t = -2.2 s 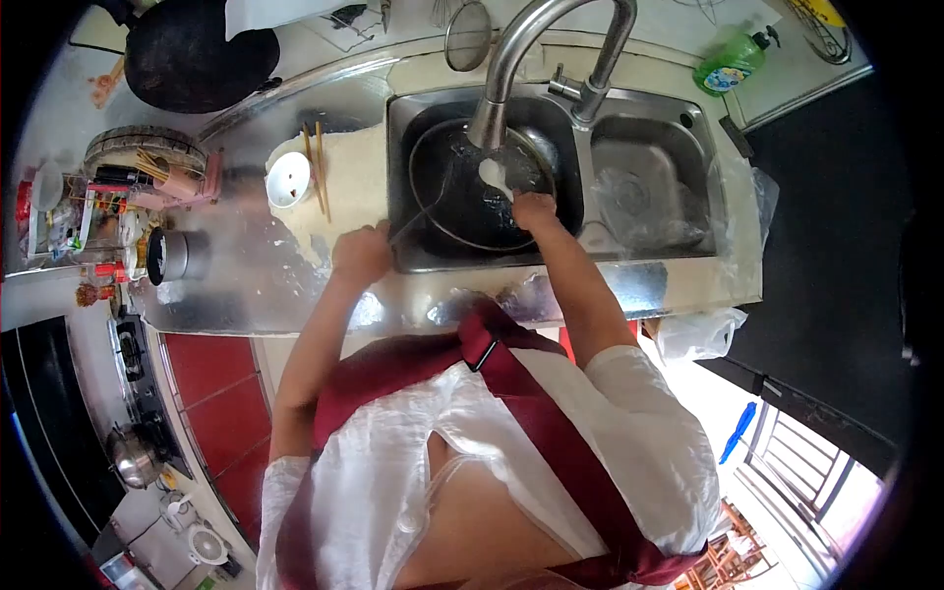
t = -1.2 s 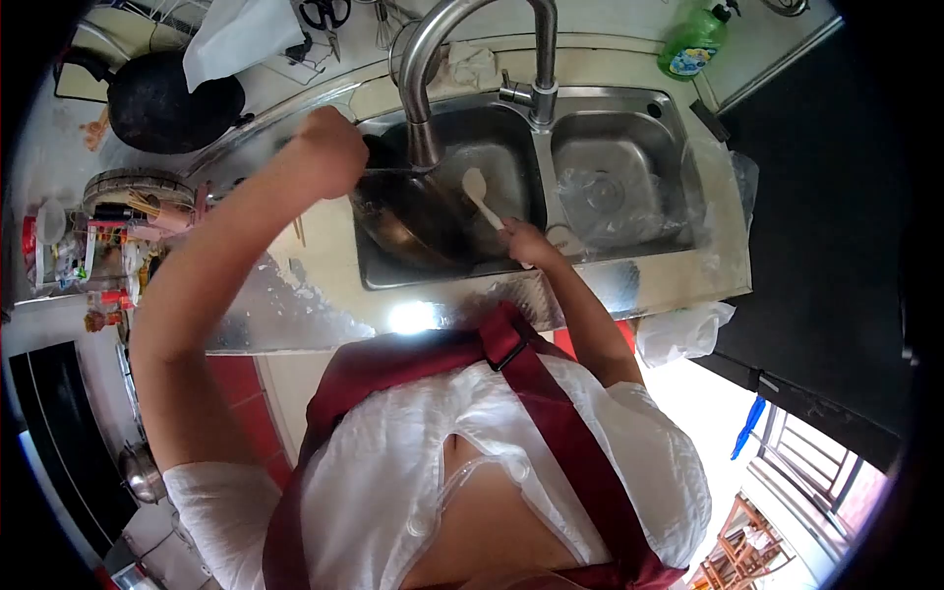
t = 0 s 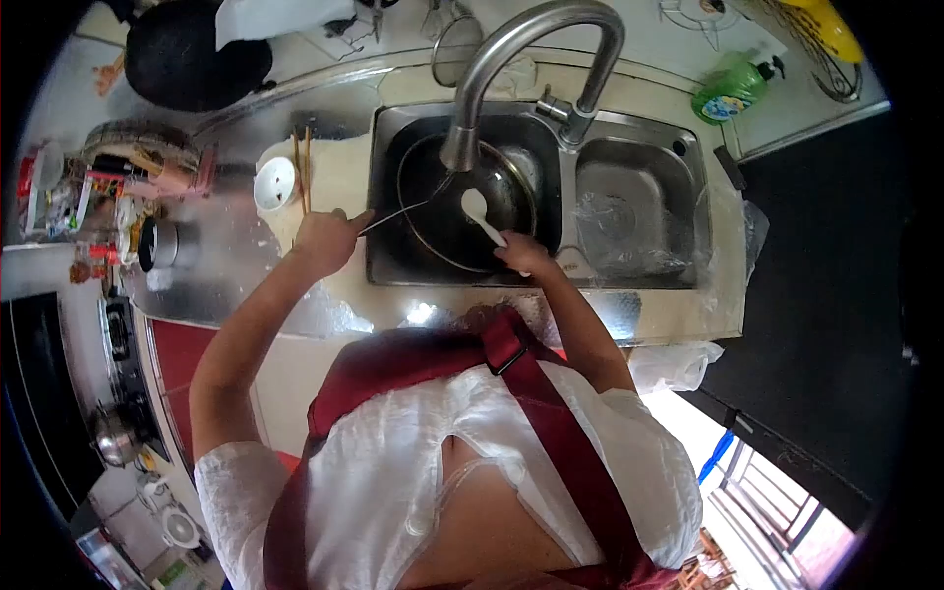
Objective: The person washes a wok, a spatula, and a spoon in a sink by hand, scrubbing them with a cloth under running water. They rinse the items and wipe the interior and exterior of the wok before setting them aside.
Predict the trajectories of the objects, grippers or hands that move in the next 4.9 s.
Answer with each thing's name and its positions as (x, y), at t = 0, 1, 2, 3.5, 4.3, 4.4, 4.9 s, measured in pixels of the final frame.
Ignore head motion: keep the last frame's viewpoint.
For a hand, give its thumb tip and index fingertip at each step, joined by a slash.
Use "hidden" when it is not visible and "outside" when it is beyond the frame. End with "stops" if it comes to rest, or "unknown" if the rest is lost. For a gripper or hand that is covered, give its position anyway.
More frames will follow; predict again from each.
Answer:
metal spatula with black handle: (398, 214) (376, 237) (407, 221) (455, 210) (412, 206) stops
white dish brush: (487, 224) (432, 241) (463, 225) stops
left hand: (351, 236)/(370, 212) (377, 277)/(369, 270) (404, 256)/(400, 254) (473, 211)/(476, 201) outside outside (312, 6)/outside
right hand: (497, 251)/(501, 243) (510, 259)/(511, 252) (508, 183)/(522, 164) (461, 52)/(452, 49) (461, 34)/(446, 28) (461, 42)/(449, 38) (507, 102)/(497, 96)

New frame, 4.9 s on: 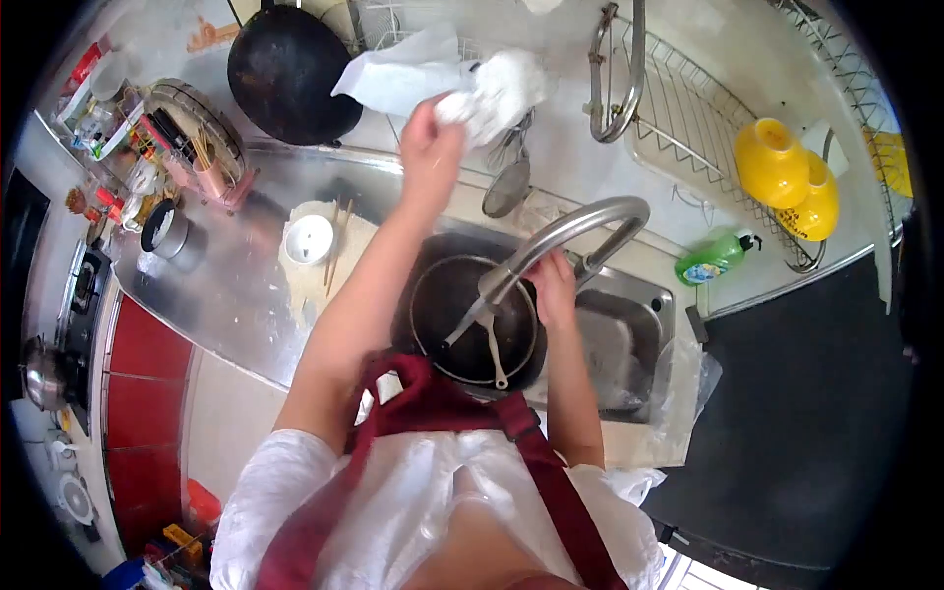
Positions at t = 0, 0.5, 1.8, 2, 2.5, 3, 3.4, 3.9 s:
white dishcloth: (496, 94) (462, 299) (470, 307) (477, 309) (474, 313) (475, 318) (475, 321) (483, 318)
left hand: (457, 127)/(457, 108) (453, 325)/(443, 323) (449, 271)/(452, 279) (464, 276)/(468, 279) (468, 286)/(473, 287) (471, 283)/(491, 292) (476, 289)/(497, 299) (485, 301)/(490, 298)
right hand: (545, 252)/(537, 243) (465, 298)/(458, 291) (479, 305)/(480, 296) (490, 296)/(489, 290) (493, 295)/(494, 294) (477, 299)/(482, 287) (474, 292)/(487, 290) (521, 263)/(529, 243)

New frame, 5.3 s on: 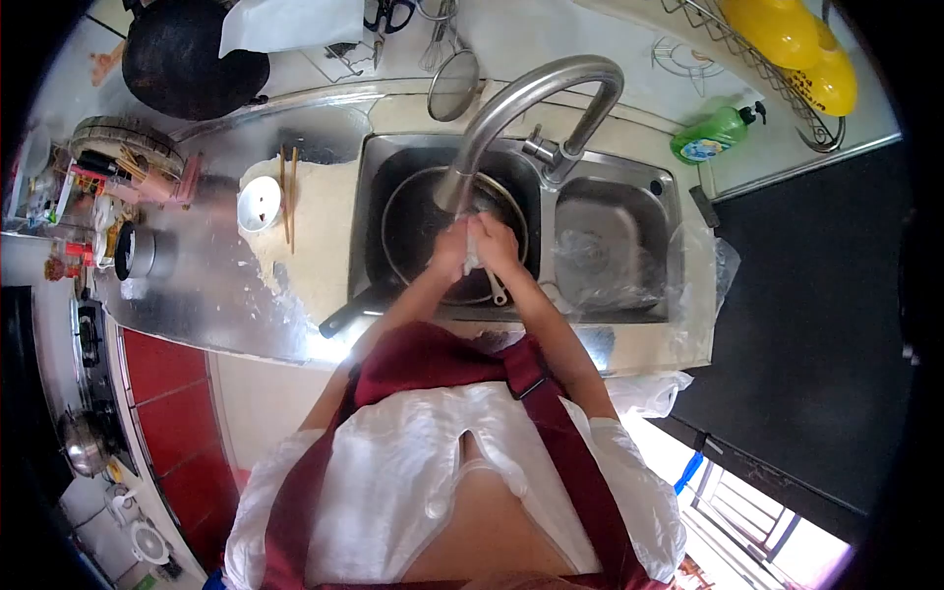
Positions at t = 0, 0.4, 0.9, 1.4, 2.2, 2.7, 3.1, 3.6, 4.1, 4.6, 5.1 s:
metal spatula with black handle: (440, 247) (440, 247) (440, 247) (440, 247) (440, 247) (440, 247) (440, 247) (440, 247) (440, 247) (440, 247) (430, 266)
white dishcloth: (472, 248) (474, 235) (470, 235) (460, 240) (470, 242) (471, 235) (484, 229) (495, 221) (475, 220) (483, 226) (430, 263)
left hand: (461, 214)/(477, 228) (459, 210)/(479, 216) (459, 212)/(477, 214) (449, 218)/(464, 220) (458, 220)/(475, 223) (456, 212)/(475, 215) (463, 208)/(487, 210) (465, 218)/(488, 211) (447, 240)/(462, 241) (488, 278)/(477, 257) (425, 294)/(415, 277)
right hand: (471, 219)/(477, 221) (617, 174)/(607, 176) (742, 144)/(732, 146) (764, 121)/(759, 118) (766, 117)/(764, 116) (752, 127)/(744, 119) (712, 158)/(692, 139) (469, 230)/(474, 198) (489, 203)/(484, 194) (504, 208)/(497, 205) (438, 232)/(429, 232)

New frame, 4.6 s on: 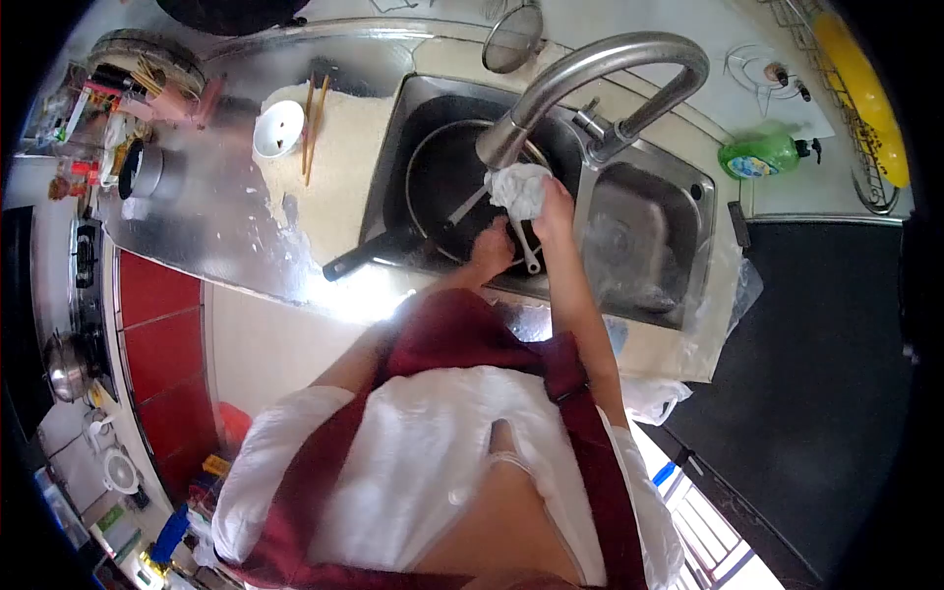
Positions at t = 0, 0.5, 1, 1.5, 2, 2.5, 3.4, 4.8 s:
metal spatula with black handle: (469, 204) (454, 221) (439, 240) (454, 241) (477, 220) (444, 242) (441, 233) (444, 200)
white dishcloth: (518, 190) (456, 218) (434, 214) (468, 203) (501, 174) (485, 172) (454, 179) (426, 237)
left hand: (512, 245)/(504, 221) (444, 251)/(436, 231) (401, 205)/(452, 204) (460, 206)/(478, 216) (461, 267)/(465, 255) (403, 307)/(411, 283) (432, 258)/(425, 291) (433, 226)/(446, 258)
right hand: (543, 176)/(536, 171) (471, 187)/(460, 186) (436, 209)/(442, 190) (460, 205)/(479, 189) (494, 167)/(510, 151) (502, 153)/(496, 155) (457, 168)/(483, 164) (418, 228)/(440, 224)

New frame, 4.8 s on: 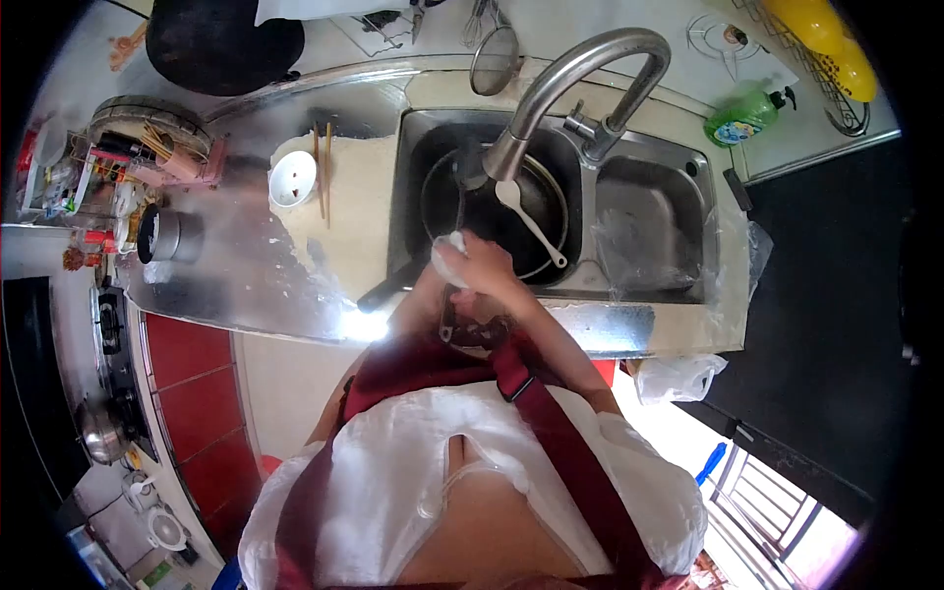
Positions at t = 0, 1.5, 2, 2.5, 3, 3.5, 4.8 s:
metal spatula with black handle: (460, 221) (455, 212) (467, 223) (456, 230) (467, 220) (451, 212) (424, 193)
white dish brush: (529, 221) (481, 212) (489, 240) (489, 241) (489, 224) (467, 215) (432, 178)
white dishcloth: (450, 257) (524, 236) (507, 221) (536, 220) (510, 210) (482, 187) (476, 254)
left hand: (455, 247)/(472, 275) (479, 229)/(477, 222) (483, 260)/(480, 254) (478, 250)/(476, 256) (484, 238)/(487, 245) (473, 230)/(478, 240) (438, 182)/(449, 191)
right hand: (442, 249)/(461, 244) (547, 215)/(548, 207) (506, 185)/(521, 182) (569, 206)/(551, 198) (507, 209)/(503, 205) (486, 166)/(508, 169) (467, 260)/(473, 241)

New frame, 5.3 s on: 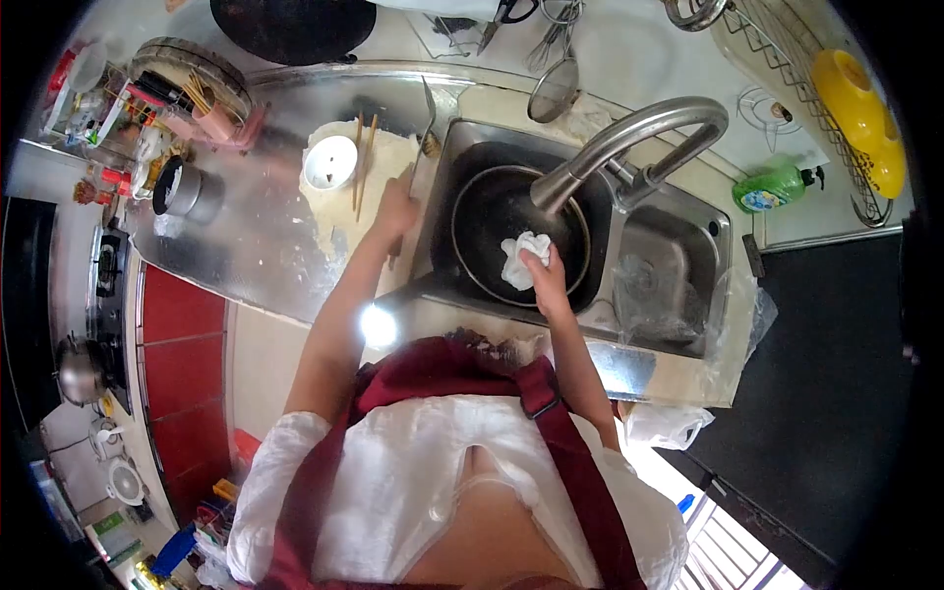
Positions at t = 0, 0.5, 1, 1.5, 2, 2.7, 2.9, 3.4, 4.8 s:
white dish brush: (415, 162) (390, 162) stops
white dishcloth: (524, 258) (532, 260) (527, 259) (474, 246) (508, 193) (497, 266) (485, 225) (545, 241) (500, 230)
left hand: (413, 199)/(416, 167) (394, 195)/(399, 164) (405, 198)/(394, 169) (440, 290)/(436, 264) stops
right hand: (525, 251)/(530, 240) (533, 247)/(536, 242) (526, 244)/(529, 241) (469, 257)/(475, 244) (513, 216)/(500, 191) (486, 283)/(486, 270) (474, 251)/(478, 231) (546, 255)/(550, 230) (492, 254)/(491, 237)

